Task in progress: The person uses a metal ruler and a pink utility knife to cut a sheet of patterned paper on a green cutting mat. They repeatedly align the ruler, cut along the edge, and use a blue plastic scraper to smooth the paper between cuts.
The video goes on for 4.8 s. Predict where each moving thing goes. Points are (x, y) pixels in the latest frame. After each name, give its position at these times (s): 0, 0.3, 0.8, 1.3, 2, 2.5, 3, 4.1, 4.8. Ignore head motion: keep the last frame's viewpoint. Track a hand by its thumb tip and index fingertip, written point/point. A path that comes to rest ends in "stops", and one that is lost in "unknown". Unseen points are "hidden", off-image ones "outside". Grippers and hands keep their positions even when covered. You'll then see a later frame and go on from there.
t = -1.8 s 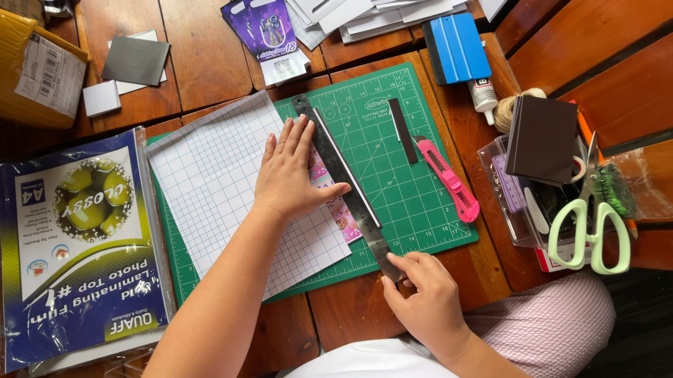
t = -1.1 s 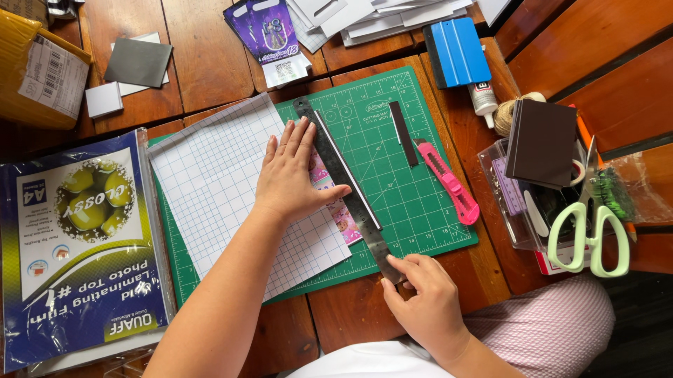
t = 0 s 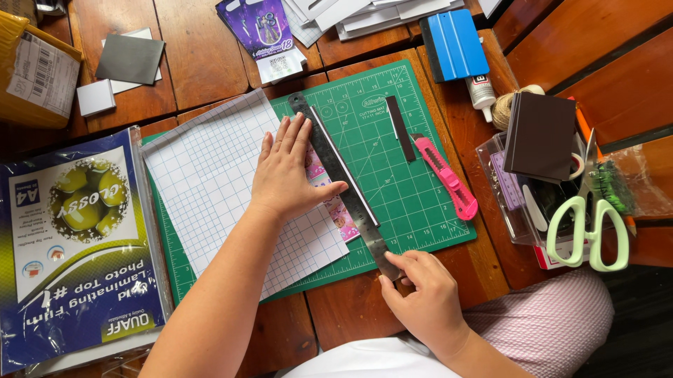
pink utility knife: (446, 177) (446, 177) (446, 177) (446, 177) (446, 177) (446, 177) (446, 177) (429, 145) (331, 131)
left hand: (347, 185)/(308, 120) (347, 185)/(308, 120) (346, 185)/(308, 120) (347, 185)/(307, 120) (347, 185)/(308, 119) (348, 185)/(308, 119) (350, 198)/(308, 118) (359, 212)/(310, 123) (347, 176)/(305, 124)
right hand: (386, 276)/(387, 256) (386, 276)/(387, 256) (384, 277)/(387, 256) (387, 275)/(387, 258) (387, 276)/(388, 257) (386, 274)/(387, 256) (386, 275)/(386, 257) (421, 171)/(435, 138) (333, 139)/(326, 112)

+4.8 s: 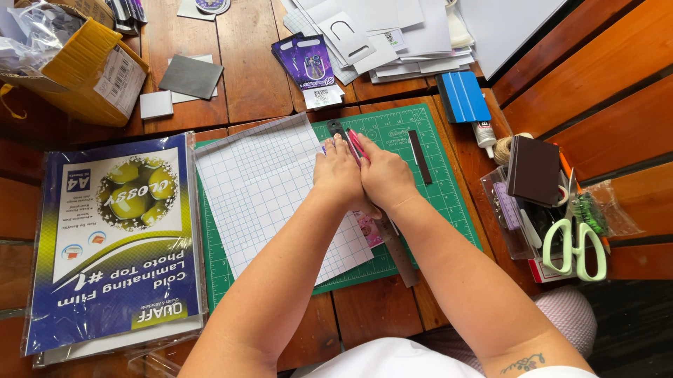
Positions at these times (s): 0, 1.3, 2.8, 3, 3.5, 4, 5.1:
pink utility knife: (361, 153) (361, 158) (412, 255) (413, 259) (435, 258) (364, 148) (357, 154)
left hand: (381, 188)/(347, 143) (375, 203)/(347, 143) (382, 220)/(346, 141) (382, 220)/(346, 141) (382, 219)/(345, 142) (381, 219)/(345, 144) (376, 214)/(345, 141)
right hand: (363, 160)/(358, 137) (365, 167)/(357, 144) (423, 278)/(412, 244) (423, 283)/(414, 251) (440, 273)/(428, 237) (365, 156)/(359, 133) (364, 163)/(352, 140)

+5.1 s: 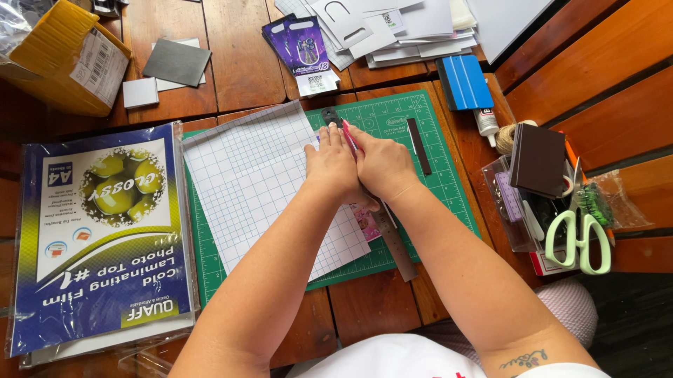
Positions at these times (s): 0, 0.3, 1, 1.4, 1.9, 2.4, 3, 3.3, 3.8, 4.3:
pink utility knife: (353, 145) (361, 165) (395, 219) (411, 244) (418, 260) (418, 176) (354, 138) (354, 139) (353, 145) (368, 171)
right hand: (360, 154)/(348, 130) (369, 169)/(356, 144) (407, 236)/(391, 206) (421, 266)/(407, 235) (429, 281)/(414, 248) (418, 188)/(415, 158) (357, 145)/(353, 121) (356, 147)/(351, 125) (358, 151)/(350, 130) (375, 178)/(363, 155)

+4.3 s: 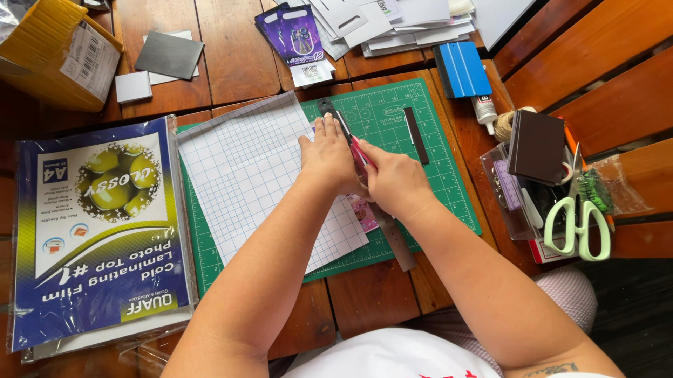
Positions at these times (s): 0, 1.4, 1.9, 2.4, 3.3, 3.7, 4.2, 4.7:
pink utility knife: (365, 162) (414, 250) (369, 135) (349, 132) (436, 206) (387, 157) (423, 137) (396, 167)
thin white paper offcut strip: (366, 165) (366, 165) (366, 165) (366, 165) (366, 165) (367, 164) (414, 134) (421, 125)
left hand: (368, 199)/(336, 122) (376, 205)/(335, 123) (375, 205)/(334, 124) (366, 166)/(339, 121) (377, 202)/(335, 122) stops
right hand: (371, 168)/(359, 145) (425, 271)/(413, 240) (370, 149)/(364, 119) (353, 139)/(346, 115) (438, 221)/(434, 197) (372, 180)/(381, 172) (413, 154)/(416, 154) (365, 196)/(392, 173)

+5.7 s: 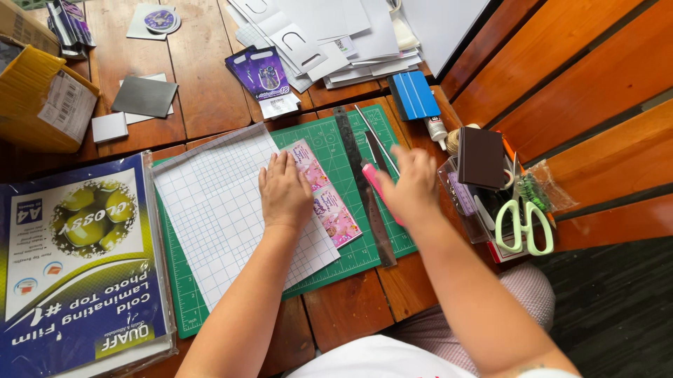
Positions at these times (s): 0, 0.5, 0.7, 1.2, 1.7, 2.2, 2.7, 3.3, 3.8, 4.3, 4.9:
pink utility knife: (383, 191) (333, 209) stops
blue plastic scraper: (413, 96) (407, 87) (408, 84) (310, 177) (305, 168) (300, 161) (300, 159) (332, 204) (359, 245) (360, 210) (324, 164)
left hand: (303, 175)/(292, 155) (306, 177)/(292, 157) (304, 176)/(291, 157) (269, 183)/(256, 167) (271, 182)/(261, 164) (272, 177)/(264, 163) (273, 177)/(267, 163) (289, 178)/(282, 161) (314, 176)/(303, 162) (310, 175)/(299, 162) (304, 178)/(295, 160)
right hand: (377, 175)/(393, 150) (393, 107)/(426, 89) (406, 101)/(429, 79) (336, 170)/(311, 168) (331, 159)/(313, 167) (327, 153)/(309, 160) (329, 150)/(309, 157) (364, 195)/(345, 203) (388, 233)/(371, 246) (392, 201)/(360, 197) (313, 141)/(309, 133)

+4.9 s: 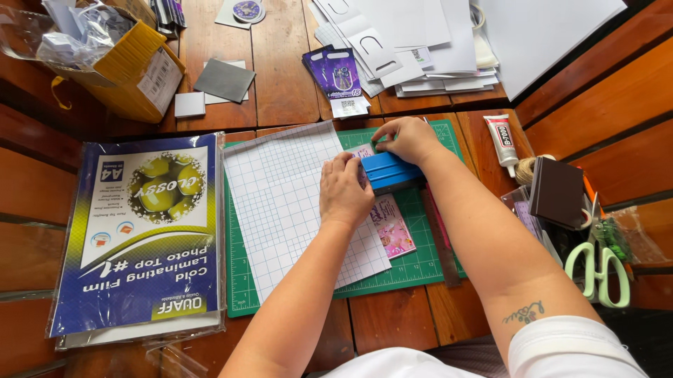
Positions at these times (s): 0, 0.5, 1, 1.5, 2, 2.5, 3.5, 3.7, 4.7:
blue plastic scraper: (392, 171) (387, 174) (391, 174) (390, 173) (395, 171) (407, 175) (386, 158) (389, 160) (396, 141)
left hand: (367, 181)/(360, 162) (366, 182)/(359, 161) (366, 182)/(361, 162) (366, 185)/(359, 162) (366, 182)/(360, 162) (369, 178)/(362, 158) (359, 177)/(354, 157) (355, 174)/(355, 157) (348, 175)/(349, 155)
right hand: (379, 146)/(375, 137) (372, 145)/(377, 144) (377, 142)/(377, 143) (374, 146)/(377, 147) (379, 131)/(386, 137) (395, 181)/(392, 158) (379, 144)/(379, 131) (381, 144)/(381, 133) (388, 142)/(395, 98)

